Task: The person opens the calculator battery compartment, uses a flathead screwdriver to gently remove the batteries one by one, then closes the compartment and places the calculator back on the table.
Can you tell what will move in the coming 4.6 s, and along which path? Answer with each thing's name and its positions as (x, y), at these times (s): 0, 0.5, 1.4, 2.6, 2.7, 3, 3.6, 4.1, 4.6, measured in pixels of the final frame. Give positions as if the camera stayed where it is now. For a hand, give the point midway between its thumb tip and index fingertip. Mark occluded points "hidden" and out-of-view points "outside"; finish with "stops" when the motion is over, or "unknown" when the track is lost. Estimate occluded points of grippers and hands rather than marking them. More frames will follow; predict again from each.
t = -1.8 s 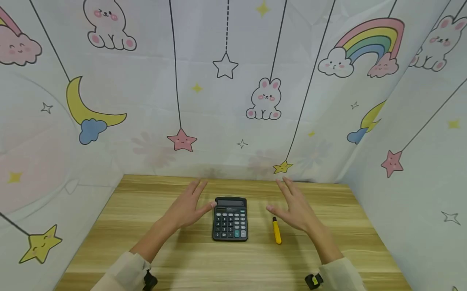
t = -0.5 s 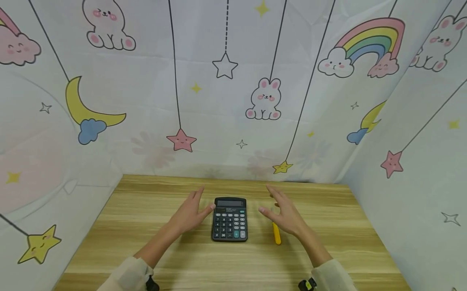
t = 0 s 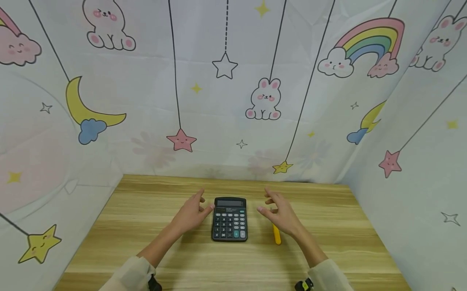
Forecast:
left hand: (205, 196) (206, 199) (209, 207) (211, 211) stops
right hand: (256, 196) (252, 198) (246, 204) (242, 210) stops

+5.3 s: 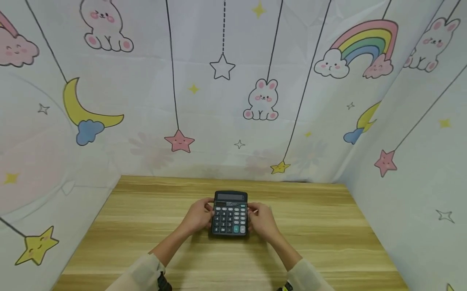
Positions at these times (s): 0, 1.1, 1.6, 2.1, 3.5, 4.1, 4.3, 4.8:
black calculator: (230, 213) (231, 206) (230, 200) (231, 197) (233, 191) (234, 202) (235, 203) (232, 209)
left hand: (211, 205) (212, 192) (209, 188) (209, 186) (211, 186) (214, 194) (214, 195) (214, 201)
right hand: (243, 207) (244, 200) (245, 192) (246, 190) (246, 190) (247, 195) (247, 195) (246, 200)

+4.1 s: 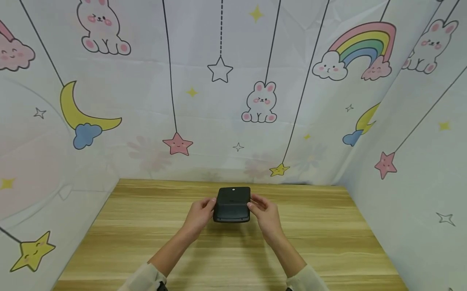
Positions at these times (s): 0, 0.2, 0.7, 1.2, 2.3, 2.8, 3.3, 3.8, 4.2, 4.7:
black calculator: (233, 205) (233, 206) (231, 212) (231, 217) (228, 223) (227, 226) stops
left hand: (212, 197) (212, 198) (213, 204) (214, 208) (212, 214) stops
right hand: (246, 197) (245, 198) (245, 203) (241, 208) (239, 213) (238, 216) stops

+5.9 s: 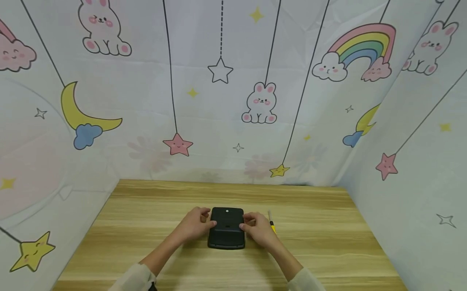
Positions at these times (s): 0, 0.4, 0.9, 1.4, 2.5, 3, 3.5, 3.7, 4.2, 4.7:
left hand: (210, 216) (217, 222) (221, 227) stops
right hand: (237, 219) (233, 219) (225, 224) stops

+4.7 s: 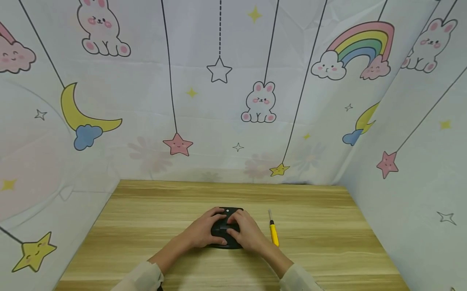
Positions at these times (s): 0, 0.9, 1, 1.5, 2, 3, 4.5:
small black battery cover: (226, 229) (226, 228) (226, 229) (226, 228) (228, 227) (233, 224) (242, 220)
right hand: (224, 225) (223, 227) (223, 227) (223, 227) (224, 225) (229, 224) (238, 218)

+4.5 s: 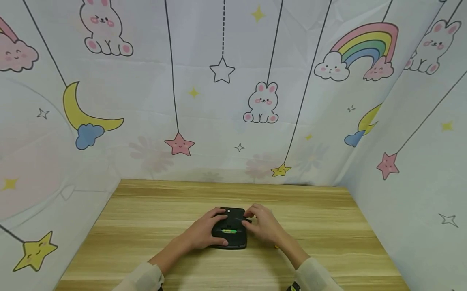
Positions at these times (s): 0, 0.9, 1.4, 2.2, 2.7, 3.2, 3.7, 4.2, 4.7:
small black battery cover: (244, 220) (251, 218) (252, 218) stops
right hand: (239, 218) (245, 217) (247, 217) stops

